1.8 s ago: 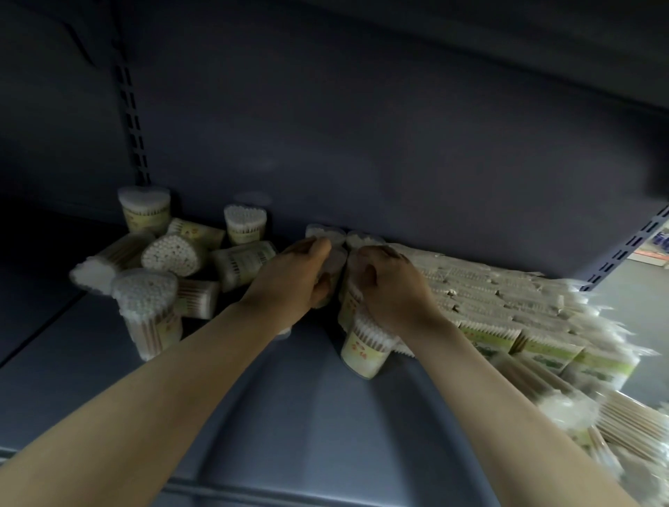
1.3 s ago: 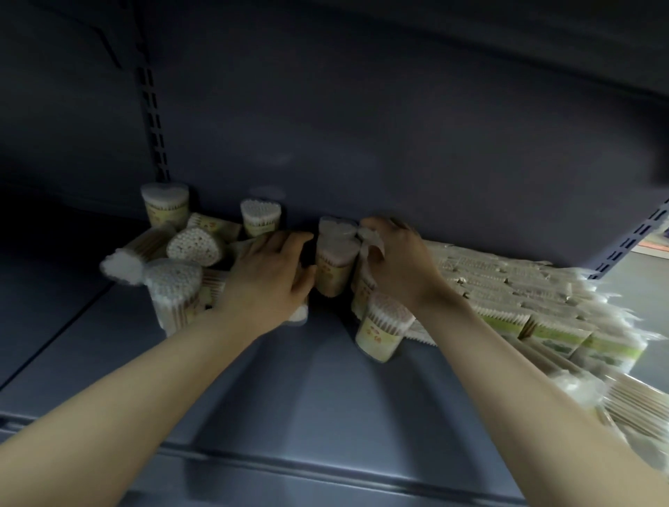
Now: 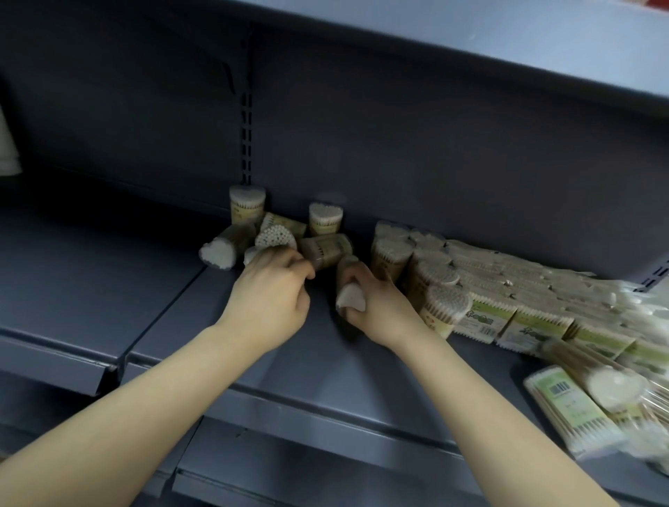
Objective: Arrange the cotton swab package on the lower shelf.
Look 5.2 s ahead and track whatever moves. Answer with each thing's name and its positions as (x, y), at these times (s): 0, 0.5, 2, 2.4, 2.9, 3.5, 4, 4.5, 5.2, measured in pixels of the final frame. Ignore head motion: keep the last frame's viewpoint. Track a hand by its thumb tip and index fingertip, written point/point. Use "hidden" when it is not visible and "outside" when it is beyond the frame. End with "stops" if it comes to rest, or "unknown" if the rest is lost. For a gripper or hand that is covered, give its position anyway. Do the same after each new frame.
heart-shaped cotton swab tub: (350, 285) (359, 292) (432, 305) (415, 302) (391, 313) (403, 316) (405, 293) (411, 277) (412, 277)
left hand: (295, 292)/(304, 287) (302, 320)/(315, 306) (446, 336)/(394, 313) (412, 329)/(381, 296) (386, 337)/(360, 303) (393, 320)/(392, 288) (391, 299)/(388, 281) (397, 286)/(390, 272) (389, 281)/(390, 243)
right hand: (340, 305)/(343, 278) (361, 297)/(370, 267) (425, 247)/(411, 252) (410, 264)/(407, 261) (452, 265)/(433, 261) (446, 269)/(426, 252) (442, 272)/(422, 273) (439, 271)/(427, 275) (443, 263)/(424, 251)

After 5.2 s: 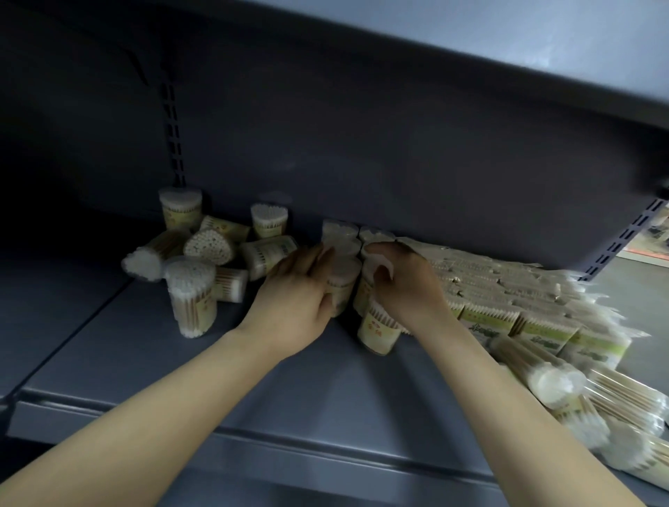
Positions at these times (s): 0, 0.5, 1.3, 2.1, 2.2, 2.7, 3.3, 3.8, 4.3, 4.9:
heart-shaped cotton swab tub: (192, 297) (192, 297) (186, 296) (201, 294) (211, 292) (284, 299) (333, 304) (335, 306) (324, 301) (335, 305)
left hand: (329, 285)/(330, 245) (253, 323)/(253, 326) (157, 340)/(140, 353) (187, 334)/(174, 298) (199, 334)/(184, 291) (274, 349)/(261, 285) (345, 333)/(318, 303) (340, 333)/(317, 302) (337, 338)/(309, 303) (350, 339)/(344, 305)
right hand: (385, 264)/(368, 251) (326, 265)/(307, 247) (187, 268)/(195, 264) (184, 270)/(207, 272) (198, 259)/(217, 265) (272, 253)/(287, 263) (324, 247)/(340, 261) (350, 253)/(371, 292) (363, 281)/(342, 268) (369, 268)/(353, 262)

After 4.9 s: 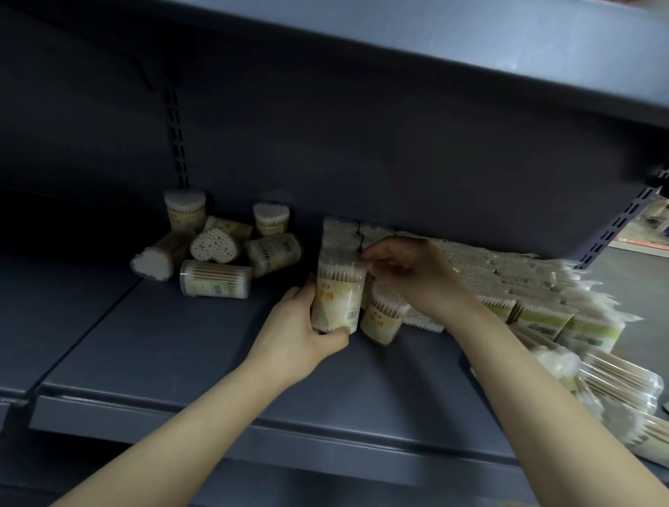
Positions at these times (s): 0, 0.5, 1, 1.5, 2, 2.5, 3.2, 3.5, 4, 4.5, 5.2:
heart-shaped cotton swab tub: (339, 297) (345, 298) (339, 303) (337, 313) (338, 308) (342, 300) (344, 298) (342, 299) (336, 305) stops
left hand: (354, 329)/(348, 296) (353, 328)/(350, 298) (361, 332)/(330, 244) (345, 343)/(333, 278) (349, 321)/(338, 266) (344, 325)/(346, 277) (346, 326)/(346, 279) (358, 306)/(335, 249) (257, 297)/(260, 284) (242, 285)/(243, 245) (236, 281)/(224, 260)
right hand: (370, 261)/(355, 256) (373, 262)/(360, 255) (374, 260)/(357, 248) (400, 265)/(378, 252) (388, 275)/(372, 257) (387, 275)/(372, 258) (385, 276)/(371, 261) (385, 275)/(371, 254) (341, 244)/(329, 231) (297, 245)/(296, 224) (281, 257)/(267, 248)

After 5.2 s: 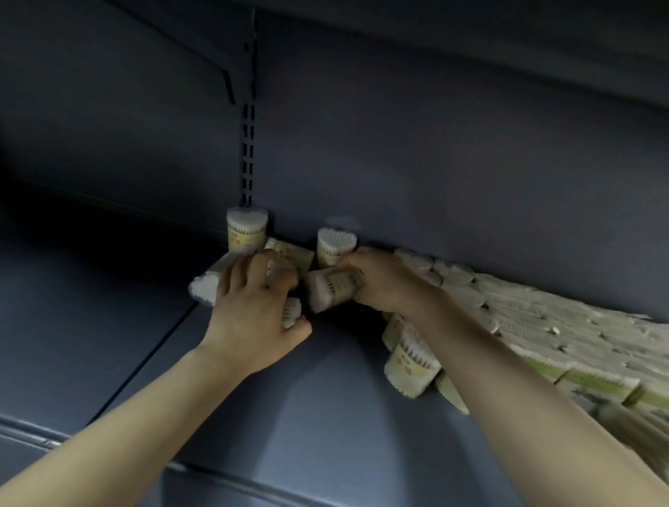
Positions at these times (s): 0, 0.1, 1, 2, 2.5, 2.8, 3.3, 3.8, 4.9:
heart-shaped cotton swab tub: (333, 287) (334, 289) (337, 284) (376, 283) (369, 282) (367, 289) (362, 295) (358, 294) (363, 307)
left hand: (301, 319)/(284, 291) (297, 320)/(280, 293) (290, 317)/(282, 292) (376, 331)/(331, 247) (370, 322)/(318, 230) (368, 324)/(319, 227) (373, 322)/(373, 286) (368, 311)/(370, 282) (362, 325)/(360, 253)
right hand: (347, 292)/(331, 280) (349, 291)/(330, 274) (352, 303)/(336, 263) (379, 294)/(380, 265) (386, 288)/(374, 275) (387, 291)/(377, 280) (389, 272)/(373, 244) (387, 263)/(375, 259) (410, 286)/(383, 263)

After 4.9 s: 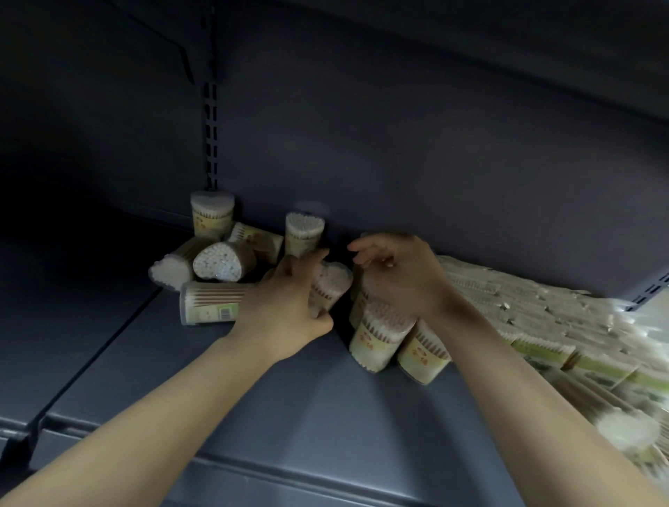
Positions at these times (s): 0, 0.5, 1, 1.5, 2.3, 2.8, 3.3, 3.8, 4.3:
heart-shaped cotton swab tub: (328, 287) (326, 285) (344, 267) (353, 252) (353, 248) (348, 244) stops
heart-shaped cotton swab tub: (303, 234) (303, 234) (303, 234) (303, 234) (303, 234) (307, 239) (304, 243) (304, 280) (316, 275)
left hand: (328, 305)/(326, 235) (328, 305)/(321, 273) (311, 294)/(322, 261) (319, 277)/(335, 250) (323, 271)/(334, 238) (302, 237)/(305, 213) (306, 238)/(295, 220) (320, 267)/(308, 236) (335, 232)/(334, 235)
right hand: (374, 267)/(348, 246) (400, 250)/(381, 233) (388, 257)/(372, 238) (386, 256)/(374, 244) (386, 256)/(375, 246) (394, 258)/(377, 241) (397, 262)/(380, 242) (399, 268)/(383, 245) (370, 291)/(367, 279)

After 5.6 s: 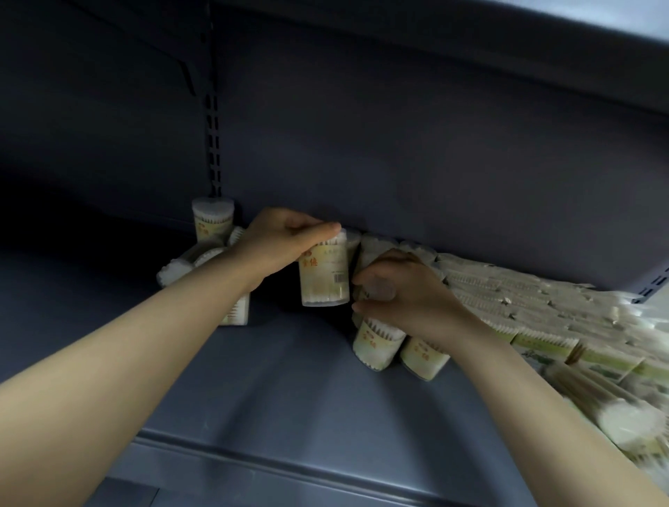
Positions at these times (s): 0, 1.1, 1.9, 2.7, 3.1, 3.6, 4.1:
heart-shaped cotton swab tub: (324, 268) (328, 284) (344, 269) (343, 269) (344, 269) (327, 271) (327, 271)
left hand: (337, 221)/(337, 228) (344, 280)/(332, 262) (350, 266)/(344, 255) (357, 263)/(348, 249) (347, 259)/(338, 237) (236, 261)/(242, 257) (169, 279)/(188, 269)
right hand: (350, 299)/(346, 277) (395, 266)/(392, 258) (392, 269)/(377, 255) (389, 267)/(379, 257) (394, 261)/(383, 245) (335, 263)/(321, 243) (249, 307)/(246, 271)

